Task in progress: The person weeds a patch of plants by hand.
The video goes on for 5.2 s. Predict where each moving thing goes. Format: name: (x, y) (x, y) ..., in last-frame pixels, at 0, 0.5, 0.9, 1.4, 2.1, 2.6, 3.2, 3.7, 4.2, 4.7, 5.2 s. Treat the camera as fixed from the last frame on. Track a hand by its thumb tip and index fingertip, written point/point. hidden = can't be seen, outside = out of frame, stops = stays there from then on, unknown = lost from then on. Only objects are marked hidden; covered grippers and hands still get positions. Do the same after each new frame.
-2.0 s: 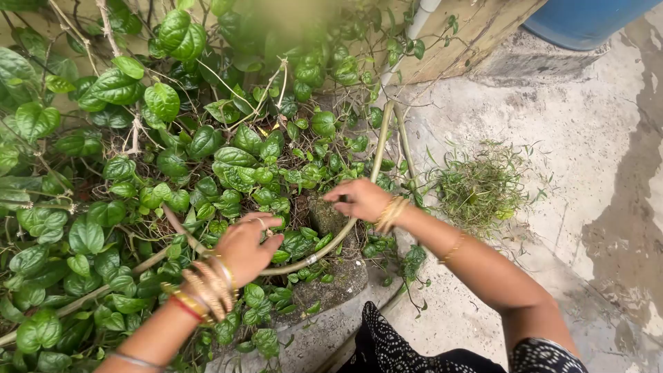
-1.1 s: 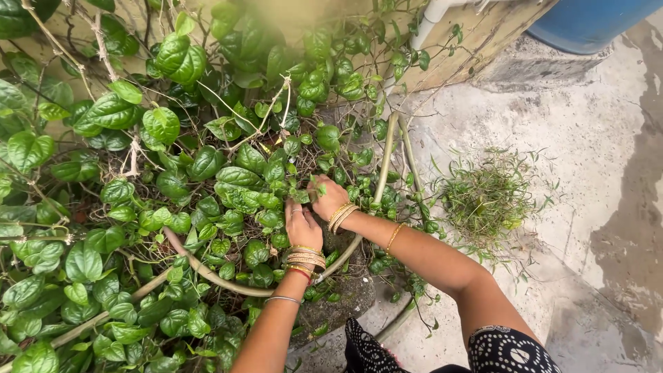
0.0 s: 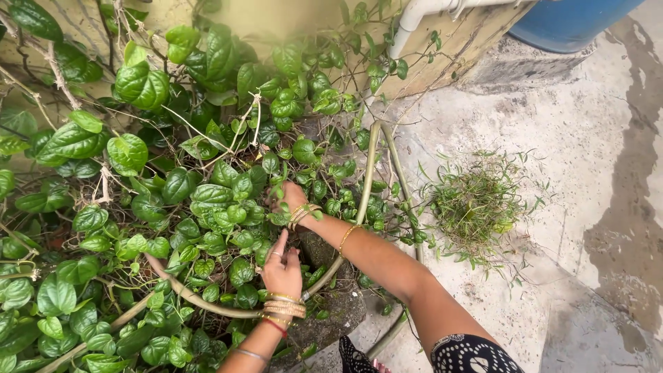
bunch of grassy weeds: hidden hidden hidden hidden hidden hidden hidden (248, 237) (254, 234) (250, 240) (240, 251)
small green weed sprig: (284, 199) (289, 198) (327, 200) hidden hidden hidden hidden hidden hidden hidden hidden
left hand: (287, 246)/(277, 232) (288, 310)/(293, 293) (290, 313)/(291, 294) (212, 284)/(220, 277) (304, 269)/(298, 266) (302, 273)/(280, 247) (248, 267)/(257, 262) (254, 244)/(251, 239) (263, 247)/(257, 233) (248, 249)/(245, 250) (242, 258)/(246, 256)
right hand: (280, 186)/(268, 192) (290, 187)/(287, 193) (321, 218)/(317, 217) (285, 259)/(248, 258) (262, 245)/(238, 242) (272, 239)/(264, 236) (268, 233)/(268, 230) (259, 226)/(258, 223) (258, 223)/(255, 222) (266, 228)/(258, 223) (261, 265)/(248, 265)

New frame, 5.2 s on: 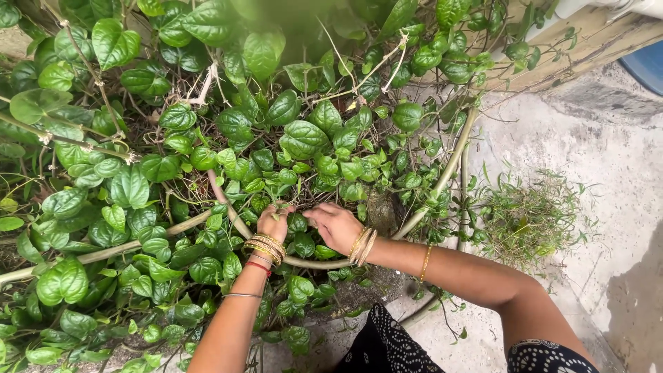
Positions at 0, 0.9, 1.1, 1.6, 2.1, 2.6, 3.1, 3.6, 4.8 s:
bunch of grassy weeds: (284, 200) (283, 195) (287, 191) (283, 159) outside outside outside (9, 287) (128, 170)
left hand: (284, 207)/(287, 207) (278, 204)/(273, 209) (278, 205)/(276, 207) (287, 179)/(273, 177) outside outside (23, 321)/(52, 297) (24, 309)/(52, 293) (136, 168)/(158, 159)
right hand: (319, 222)/(306, 218) (288, 206)/(286, 205) (289, 204)/(289, 203) (299, 191)/(302, 179) (168, 222)/(141, 185) (194, 271)/(186, 274) (48, 302)/(38, 293) (232, 181)/(217, 154) (237, 145)/(226, 133)

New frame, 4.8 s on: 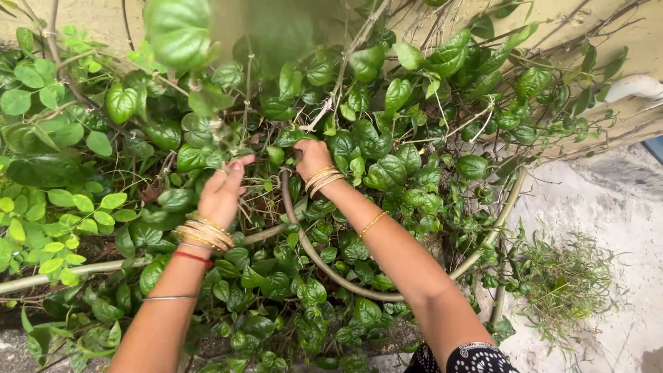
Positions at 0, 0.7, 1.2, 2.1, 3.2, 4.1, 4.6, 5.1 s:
bunch of grassy weeds: (228, 166) (198, 189) (210, 205) (211, 205) (217, 200) (218, 199) (219, 196) (221, 193)
left hand: (237, 164)/(251, 160) (203, 202)/(225, 193) (196, 220)/(201, 214) (202, 223)/(205, 206) (207, 217)/(208, 206) (207, 216)/(208, 203) (210, 212)/(214, 193) (213, 206)/(221, 184)
right hand: (303, 159)/(294, 148) (281, 173)/(274, 162) (272, 176)/(265, 175) (280, 161)/(282, 160) (291, 157)/(293, 155) (286, 164)/(289, 155) (298, 172)/(306, 164) (306, 183)/(313, 177)

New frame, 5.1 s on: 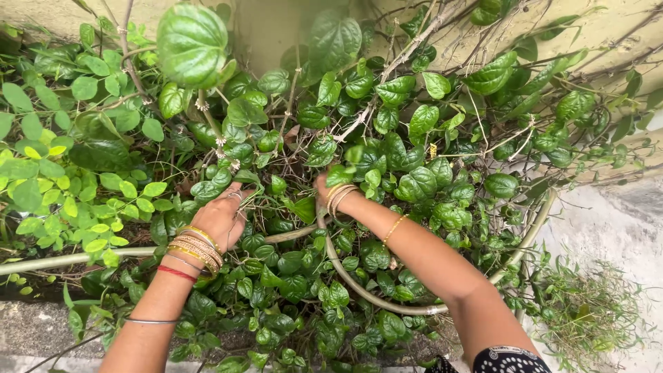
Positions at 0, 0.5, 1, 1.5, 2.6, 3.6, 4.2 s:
bunch of grassy weeds: (247, 202) (252, 205) (274, 227) (276, 245) (311, 199) (206, 169) (124, 209)
left hand: (238, 215)/(248, 192) (241, 215)/(254, 191) (273, 235)/(286, 235) (277, 255)/(286, 252) (305, 202)/(305, 205) (237, 155)/(237, 133) (130, 173)/(148, 180)
right hand: (326, 195)/(334, 190) (343, 208)/(331, 199) (368, 202)/(357, 193) (361, 218)/(349, 214) (335, 190)/(317, 185) (237, 161)/(250, 118) (305, 214)/(311, 203)

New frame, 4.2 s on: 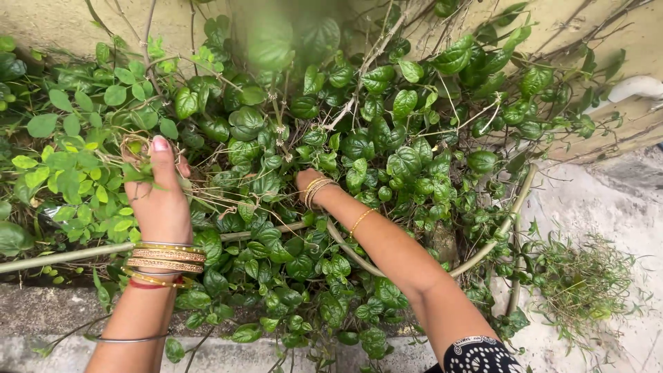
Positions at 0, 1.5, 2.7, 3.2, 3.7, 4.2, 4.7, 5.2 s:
bunch of grassy weeds: (155, 171) (235, 182) (77, 180) (93, 174) (99, 176) (94, 183) (109, 180) (204, 188)
left hand: (160, 141)/(171, 150) (277, 145)/(258, 106) (55, 153)/(93, 153) (111, 146)/(145, 146) (129, 147)/(160, 148) (119, 148)/(152, 149) (131, 149)/(162, 150) (224, 167)/(243, 162)
right hand: (302, 196)/(307, 187) (215, 145)/(257, 126) (307, 173)/(308, 177) (328, 182)/(329, 186) (353, 166)/(347, 164) (319, 192)/(307, 182) (298, 190)/(294, 186) (325, 175)/(324, 176)

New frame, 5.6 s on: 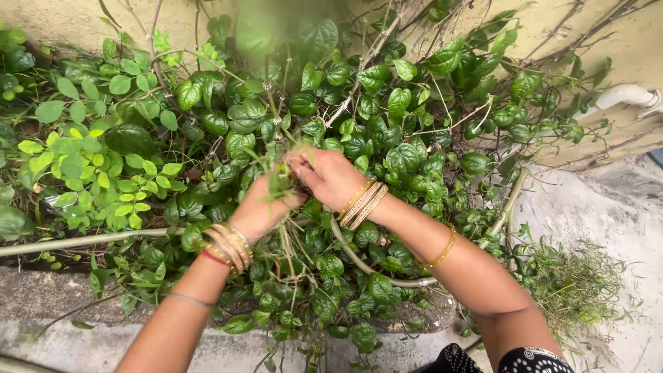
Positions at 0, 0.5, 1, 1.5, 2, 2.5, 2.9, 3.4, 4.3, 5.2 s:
bunch of grassy weeds: (280, 181) (266, 189) (189, 154) outside (103, 223) (140, 270) (89, 296) (194, 250) (197, 199) (198, 200)
left hand: (300, 200)/(302, 186) (282, 177)/(295, 178) (201, 124)/(226, 106) outside outside/(8, 221) (190, 265)/(177, 231) (84, 259)/(102, 235) (194, 269)/(189, 260) (230, 187)/(223, 185) (228, 183)/(218, 179)
right hand: (297, 169)/(299, 169) (297, 199)/(293, 191) (250, 125)/(241, 128) (240, 205)/(221, 191) (215, 296)/(201, 281) (213, 273)/(195, 225) (211, 351)/(173, 346) (228, 236)/(202, 227) (282, 297)/(272, 292) outside

